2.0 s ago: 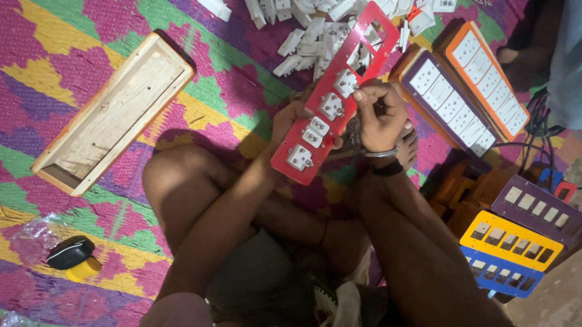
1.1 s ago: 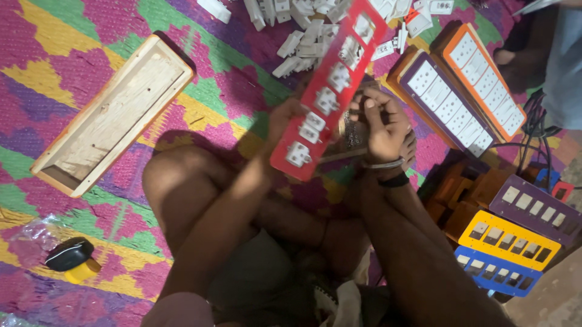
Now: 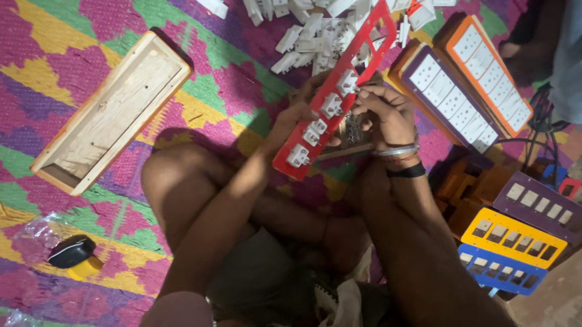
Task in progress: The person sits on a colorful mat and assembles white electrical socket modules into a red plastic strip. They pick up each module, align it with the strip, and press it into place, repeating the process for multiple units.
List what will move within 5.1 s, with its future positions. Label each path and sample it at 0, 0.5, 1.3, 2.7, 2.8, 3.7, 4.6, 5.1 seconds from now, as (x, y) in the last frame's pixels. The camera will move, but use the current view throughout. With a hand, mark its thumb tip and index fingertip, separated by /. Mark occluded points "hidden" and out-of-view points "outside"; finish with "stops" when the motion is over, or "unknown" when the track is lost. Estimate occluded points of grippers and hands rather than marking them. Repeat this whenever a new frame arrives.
red plastic switchboard plate: (336, 91) (339, 93) (337, 93) (326, 83) (328, 84) (348, 114) (349, 119) (354, 122)
left hand: (312, 115)/(329, 74) (317, 118)/(335, 77) (311, 111)/(334, 84) (307, 96)/(325, 68) (312, 96)/(334, 73) (333, 132)/(350, 92) (338, 136)/(354, 95) (339, 141)/(356, 99)
right hand: (365, 93)/(361, 91) (364, 95)/(359, 93) (358, 93)/(368, 93) (353, 126)/(349, 120) (352, 126)/(350, 121) (368, 99)/(368, 95) (370, 93)/(376, 93) (375, 98)/(387, 99)

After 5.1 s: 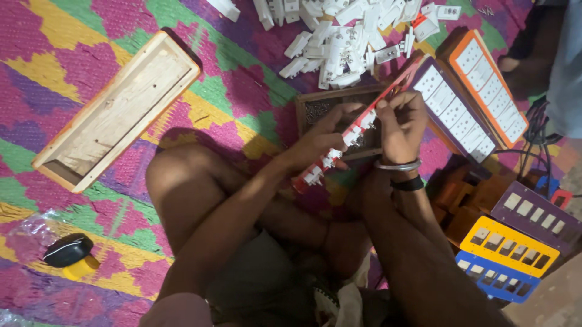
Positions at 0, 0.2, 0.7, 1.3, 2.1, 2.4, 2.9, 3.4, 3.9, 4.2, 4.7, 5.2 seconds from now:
red plastic switchboard plate: (356, 128) (357, 129) (357, 129) (287, 61) (305, 70) (320, 86) (310, 80) (317, 88) (310, 72) (291, 57) (299, 61) (321, 89)
white switch module: hidden hidden hidden hidden (390, 71) (359, 71) (341, 66) (347, 73) (338, 59) (313, 35) (325, 46) (353, 79)
white switch module: hidden hidden hidden hidden hidden hidden hidden hidden hidden (386, 23) (382, 54) (366, 72)
left hand: (342, 147)/(359, 106) (341, 146)/(360, 106) (346, 147)/(365, 107) (296, 93)/(267, 38) (304, 104)/(286, 44) (312, 120)/(309, 60) (304, 114)/(298, 51) (308, 120)/(308, 61) (303, 114)/(292, 48) (296, 92)/(266, 31) (303, 98)/(280, 36) (312, 119)/(315, 62)
right hand: (378, 105)/(390, 107) (377, 108)/(390, 106) (389, 101)/(393, 103) (382, 80)/(376, 82) (395, 81)/(395, 77) (360, 89)/(371, 83) (350, 90)/(352, 73) (348, 84)/(354, 74) (364, 69)/(359, 62) (378, 12)/(385, 3) (382, 65)/(388, 55) (374, 84)/(379, 78)

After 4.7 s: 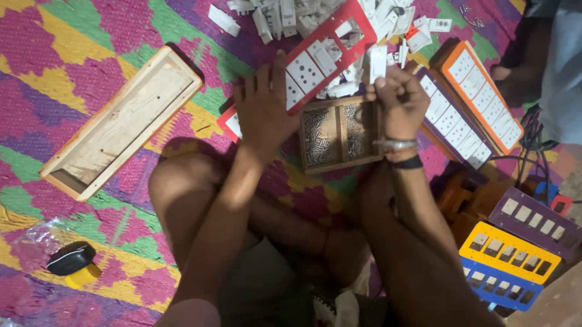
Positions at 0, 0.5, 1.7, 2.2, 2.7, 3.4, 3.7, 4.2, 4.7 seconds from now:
red plastic switchboard plate: (297, 73) (319, 99) (309, 87) (313, 94) (316, 97) (313, 96) (312, 93) (316, 97) (319, 106)
white switch module: (322, 58) (350, 89) (337, 73) (342, 82) (344, 86) (342, 83) (340, 79) (345, 85) (350, 95)
white switch module: (377, 64) (362, 82) (349, 67) (354, 76) (357, 80) (354, 78) (352, 74) (357, 80) (362, 90)
left hand: (302, 107)/(278, 49) (311, 128)/(313, 73) (306, 114)/(295, 60) (307, 123)/(302, 67) (310, 127)/(306, 71) (309, 127)/(303, 68) (312, 118)/(300, 66) (308, 126)/(305, 71) (311, 134)/(313, 79)
right hand: (378, 75)/(383, 66) (370, 94)/(375, 87) (325, 147)/(315, 141) (347, 126)/(345, 121) (372, 115)/(366, 107) (348, 130)/(345, 123) (321, 155)/(319, 141) (354, 124)/(350, 117) (373, 105)/(373, 102)

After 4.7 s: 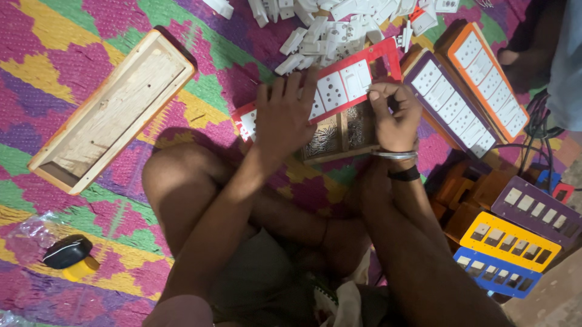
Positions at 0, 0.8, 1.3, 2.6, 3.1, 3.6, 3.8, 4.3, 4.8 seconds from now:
red plastic switchboard plate: (318, 94) (326, 96) (329, 97) (313, 78) (320, 90) (323, 100) (324, 97) (327, 99) (309, 74)
white switch module: (350, 82) (356, 84) (359, 84) (343, 61) (350, 76) (354, 83) (355, 82) (356, 84) (337, 56)
white switch module: (363, 76) (368, 78) (371, 77) (355, 55) (362, 71) (366, 78) (367, 76) (368, 78) (348, 49)
left hand: (310, 122)/(312, 65) (319, 127)/(317, 70) (320, 126)/(319, 70) (311, 109)/(300, 52) (313, 121)/(311, 63) (312, 120)/(318, 67) (317, 127)/(318, 69) (321, 129)/(317, 73) (308, 107)/(293, 50)
right hand: (374, 92)/(374, 89) (380, 90)/(387, 91) (380, 88)/(378, 85) (327, 133)/(324, 126) (365, 106)/(363, 98) (364, 101)/(364, 95) (366, 100)/(368, 96) (366, 97)/(368, 96) (319, 141)/(318, 129)

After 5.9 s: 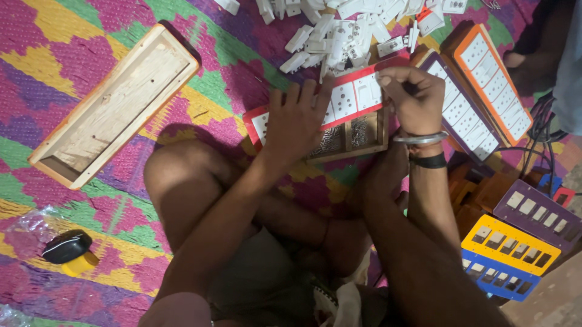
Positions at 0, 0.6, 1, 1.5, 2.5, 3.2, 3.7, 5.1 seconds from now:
red plastic switchboard plate: (329, 105) (333, 106) (335, 109) (331, 98) (322, 92) (329, 105) (334, 107) (326, 130)
white switch module: (362, 93) (367, 97) (367, 102) (363, 88) (355, 78) (362, 98) (365, 100) (346, 110)
white switch module: (375, 89) (378, 94) (379, 98) (376, 83) (368, 72) hidden hidden (357, 102)
left hand: (316, 121)/(327, 72) (324, 127)/(335, 78) (322, 132)/(332, 83) (317, 122)/(324, 73) (313, 120)/(316, 65) (316, 113)/(330, 75) (322, 131)/(333, 82) (338, 95)/(329, 93)
right hand: (385, 77)/(384, 74) (386, 81)/(410, 63) (381, 84)/(402, 57) (392, 74)/(423, 48) (373, 102)/(372, 95) (370, 89)/(370, 85) (374, 90)/(381, 86) (355, 125)/(362, 106)

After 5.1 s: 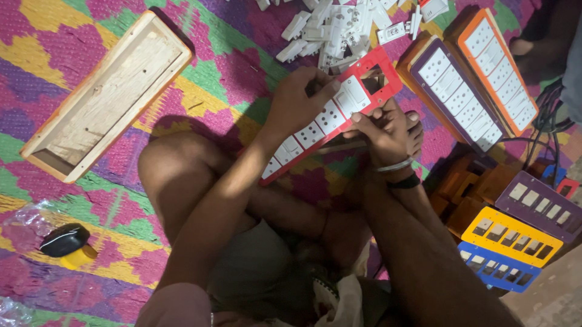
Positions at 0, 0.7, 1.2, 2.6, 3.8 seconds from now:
red plastic switchboard plate: (326, 121) (326, 120) (326, 119) (312, 105) (324, 116)
white switch module: (346, 100) (346, 100) (347, 100) (332, 74) (350, 89)
white switch module: (356, 92) (357, 92) (357, 92) (339, 60) (358, 77)
left hand: (337, 85)/(328, 83) (338, 90)/(327, 86) (335, 92)/(326, 88) (311, 91)/(341, 88) (320, 109)/(347, 106)
right hand: (355, 116)/(362, 96) (355, 117)/(366, 101) (354, 118)/(365, 100) (354, 123)/(356, 118) (374, 89)/(369, 90)

